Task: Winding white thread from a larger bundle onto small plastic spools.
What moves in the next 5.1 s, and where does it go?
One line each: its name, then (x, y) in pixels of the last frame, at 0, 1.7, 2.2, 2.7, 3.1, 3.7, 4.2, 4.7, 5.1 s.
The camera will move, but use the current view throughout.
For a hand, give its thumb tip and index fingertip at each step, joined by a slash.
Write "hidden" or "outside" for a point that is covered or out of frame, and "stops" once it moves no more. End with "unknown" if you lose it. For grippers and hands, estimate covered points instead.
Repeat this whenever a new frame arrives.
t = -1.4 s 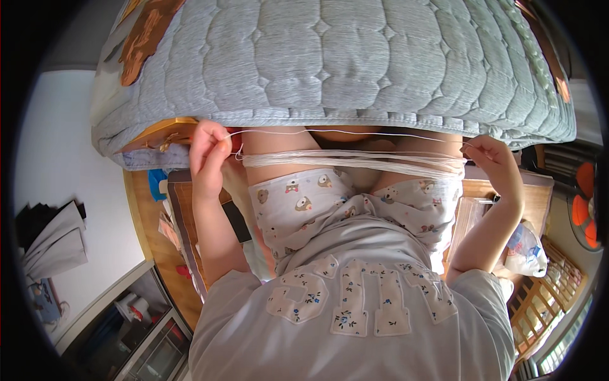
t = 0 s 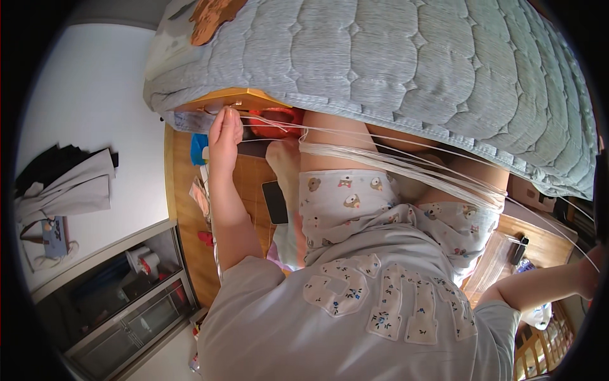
length of white thread: (419, 145) (403, 195) (392, 181) (394, 176) (390, 173) (397, 179) (390, 175) (397, 167) (383, 184)
left hand: (230, 110)/(237, 121) (234, 159)/(228, 151) (397, 205)/(404, 147) (392, 190)/(389, 150) (393, 176)/(387, 135) (395, 167)/(400, 150) (387, 158)/(389, 137) (380, 154)/(398, 130) (386, 166)/(393, 140)

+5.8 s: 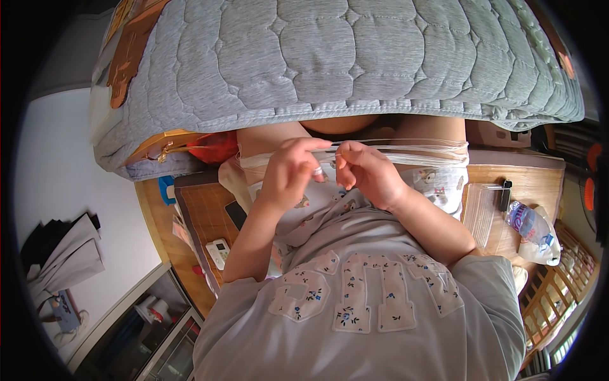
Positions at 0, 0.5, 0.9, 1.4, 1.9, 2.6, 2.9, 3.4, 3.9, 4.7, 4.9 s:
length of white thread: (318, 171) (318, 131) (323, 134) (315, 180) (317, 185) (326, 148) (323, 163) (330, 145) (331, 166) (341, 177) (341, 182)
left hand: (311, 163)/(315, 125) (301, 163)/(312, 119) (297, 163)/(313, 125) (297, 165)/(322, 141) (311, 192)/(323, 148) (299, 160)/(307, 118) (323, 168)/(325, 136) (335, 156)/(322, 123) (324, 164)/(326, 134) (341, 189)/(341, 152) (338, 195)/(339, 152)
right hand: (344, 153)/(338, 167) (333, 163)/(330, 177) (340, 158)/(337, 171) (340, 158)/(336, 171) (339, 164)/(339, 178) (332, 163)/(330, 179) (338, 156)/(335, 164) (337, 158)/(333, 163) (345, 155)/(341, 155) (347, 156)/(341, 168) (345, 161)/(340, 173)

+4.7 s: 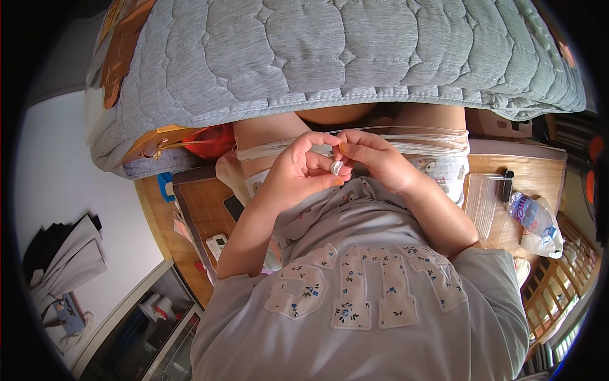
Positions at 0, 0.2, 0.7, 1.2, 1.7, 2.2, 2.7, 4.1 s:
length of white thread: (337, 168) (338, 172) (333, 160) (433, 91) (555, 64) (554, 64) hidden hidden
left hand: (338, 180)/(337, 141) (335, 186)/(335, 142) (329, 173)/(307, 112) (330, 177)/(315, 119) (342, 190)/(345, 158) (347, 182)/(354, 171) (238, 143)/(240, 140) (212, 147)/(212, 143)
right hand: (342, 146)/(337, 158) (341, 151)/(336, 163) (337, 171)/(325, 147) (452, 99)/(454, 93) (551, 66)/(556, 62) unknown

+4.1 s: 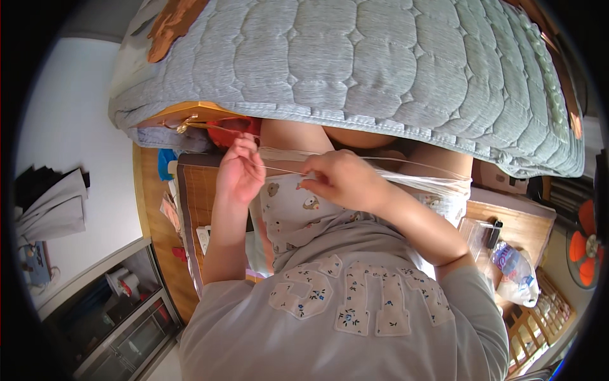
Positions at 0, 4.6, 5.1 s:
length of white thread: (285, 171) (363, 183) (361, 195)
left hand: (239, 137)/(241, 134) (193, 162)/(192, 170) (295, 172)/(287, 162)

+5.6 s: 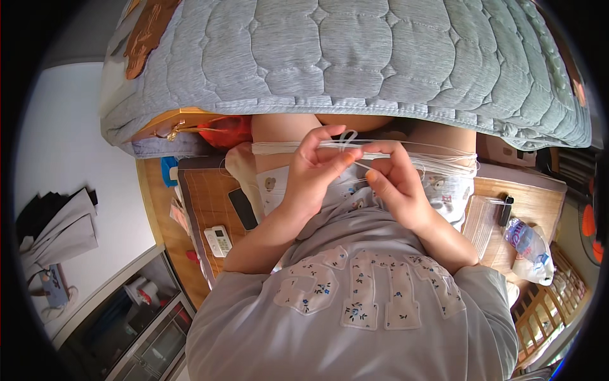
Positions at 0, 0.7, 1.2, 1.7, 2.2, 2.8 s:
length of white thread: (350, 150) (354, 171) (362, 170) (348, 166) (341, 176) (356, 157)
left hand: (349, 155)/(341, 129) (348, 165)/(352, 152) (348, 168)/(356, 152) (337, 166)/(340, 142) (309, 160)/(342, 141) (353, 158)/(348, 126)
right hand: (366, 178)/(364, 153) (368, 172)/(363, 178) (372, 169)/(365, 175) (362, 177)/(357, 183) (358, 175)/(356, 185) (380, 157)/(374, 167)

